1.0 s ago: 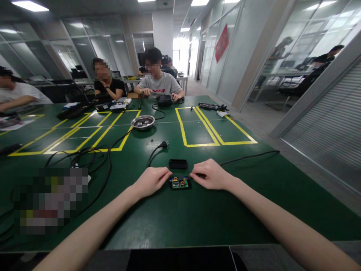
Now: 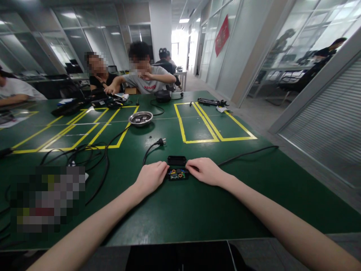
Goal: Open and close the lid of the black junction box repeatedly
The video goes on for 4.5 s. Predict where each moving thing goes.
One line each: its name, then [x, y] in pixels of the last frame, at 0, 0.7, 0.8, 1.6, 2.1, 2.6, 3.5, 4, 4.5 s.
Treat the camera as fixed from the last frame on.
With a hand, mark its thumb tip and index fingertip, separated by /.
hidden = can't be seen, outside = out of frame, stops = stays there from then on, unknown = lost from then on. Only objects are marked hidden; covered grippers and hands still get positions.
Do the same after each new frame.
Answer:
black junction box lid: [177, 160] [177, 160] [177, 160] [177, 164] [178, 169] [179, 171] stops
left hand: [167, 166]/[163, 172] [168, 165]/[168, 165] [170, 169]/[170, 159] [172, 181]/[173, 156] [173, 181]/[175, 165] [173, 182]/[175, 170] [176, 179]/[174, 170] [178, 178]/[173, 175] [179, 181]/[175, 173]
right hand: [188, 168]/[188, 173] [188, 169]/[188, 168] [187, 166]/[186, 161] [183, 167]/[182, 163] [186, 174]/[188, 170] [188, 178]/[187, 172] [182, 180]/[175, 169] [181, 179]/[176, 173] [179, 181]/[180, 174]

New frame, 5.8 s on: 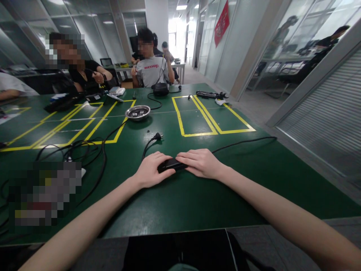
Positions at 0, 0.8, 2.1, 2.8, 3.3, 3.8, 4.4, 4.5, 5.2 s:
black junction box lid: [176, 162] [178, 162] [244, 120] [241, 125] [240, 128] [241, 127] [227, 130] [226, 130] [174, 161]
black junction box base: [176, 166] [178, 166] [243, 124] [239, 131] [236, 135] [236, 134] [224, 136] [223, 136] [182, 188]
green circuit board with black power cord: hidden hidden hidden hidden [237, 133] [243, 128] [229, 132] [227, 133] [180, 170]
left hand: [175, 168]/[173, 163] [175, 168]/[172, 163] [169, 166]/[174, 157] [170, 166]/[174, 158] [169, 166]/[174, 160] [170, 167]/[174, 162] [171, 169]/[175, 165] [171, 169]/[175, 165] [172, 176]/[174, 165]
right hand: [183, 167]/[175, 162] [178, 169]/[175, 161] [234, 123]/[244, 119] unknown

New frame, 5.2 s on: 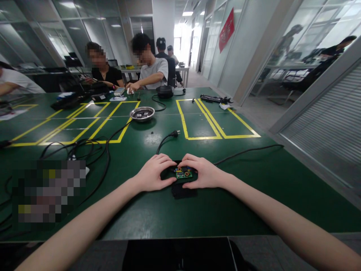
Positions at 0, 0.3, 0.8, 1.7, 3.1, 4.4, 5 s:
black junction box lid: [178, 163] [178, 159] [176, 159] [177, 156] stops
black junction box base: [184, 192] [184, 192] [183, 183] [181, 176] [181, 176] [179, 171] [179, 171]
green circuit board with black power cord: [183, 173] [182, 174] [181, 169] [179, 165] [180, 173] [178, 170] [179, 169]
left hand: [175, 179]/[177, 167] [172, 177]/[179, 164] [171, 170]/[173, 170] [170, 165]/[172, 165] [169, 168]/[168, 173] [168, 165]/[166, 168] [174, 177]/[173, 159]
right hand: [183, 188]/[176, 170] [182, 185]/[176, 170] [182, 176]/[177, 163] [185, 165]/[185, 158] [192, 166]/[196, 171] [185, 163]/[190, 169] [185, 158]/[183, 154]

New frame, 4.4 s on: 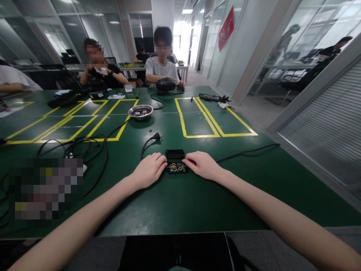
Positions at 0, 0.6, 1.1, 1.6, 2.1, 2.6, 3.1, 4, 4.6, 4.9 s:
black junction box lid: [175, 154] [176, 154] [176, 156] [177, 157] [178, 162] stops
left hand: [166, 163]/[165, 167] [173, 175]/[172, 157] [171, 173]/[172, 152] [171, 173]/[173, 154] [171, 173]/[173, 163] [172, 174]/[173, 164] [172, 174]/[173, 165] [178, 172]/[177, 163] [176, 171]/[176, 162] [175, 166]/[176, 163]
right hand: [183, 161]/[188, 167] [183, 156]/[181, 152] [184, 159]/[181, 153] [184, 160]/[184, 156] [186, 166]/[187, 164] [187, 170]/[188, 166] [188, 174]/[186, 167] [178, 172]/[177, 163] [181, 173]/[178, 164] [184, 169]/[178, 163]

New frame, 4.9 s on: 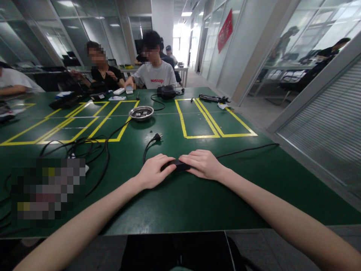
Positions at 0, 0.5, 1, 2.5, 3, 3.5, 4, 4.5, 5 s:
black junction box lid: [179, 163] [178, 162] [177, 162] hidden hidden [239, 129] [240, 130] [242, 130] [224, 136]
black junction box base: [179, 167] [178, 166] [177, 166] hidden hidden [236, 139] [237, 137] [237, 137] [220, 141]
green circuit board with black power cord: hidden hidden hidden hidden hidden [238, 136] [243, 133] [244, 132] [224, 138]

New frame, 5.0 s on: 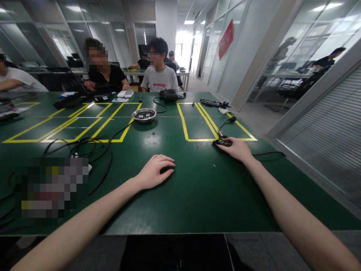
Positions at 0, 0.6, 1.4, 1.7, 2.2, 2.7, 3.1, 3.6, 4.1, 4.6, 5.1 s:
black junction box lid: [225, 140] [179, 168] [176, 160] [177, 160] stops
black junction box base: [221, 145] [181, 187] [183, 187] [184, 185] [183, 181] [183, 182] [183, 182] [182, 180] [181, 179] [180, 174] [179, 171]
green circuit board with black power cord: [225, 142] [184, 178] [182, 174] [180, 170] [180, 170] [179, 166] [183, 176] [181, 176] [180, 176] [179, 172] [178, 169]
left hand: [173, 170]/[176, 169] [176, 180]/[173, 179] [174, 174]/[174, 175] [172, 170]/[172, 170] [173, 170]/[173, 170] [172, 166]/[172, 166] [171, 180]/[168, 176] [173, 185]/[173, 175] [173, 185]/[173, 173] [172, 178]/[168, 175] [172, 175]/[168, 173]
right hand: [217, 144]/[222, 142] [181, 194]/[178, 177] [181, 192]/[178, 167] [182, 190]/[179, 166] [179, 183]/[179, 165] [190, 168]/[187, 165] [196, 175]/[196, 177] [196, 178]/[199, 179] [193, 177]/[195, 180] [190, 174]/[192, 176] [190, 169]/[187, 172]

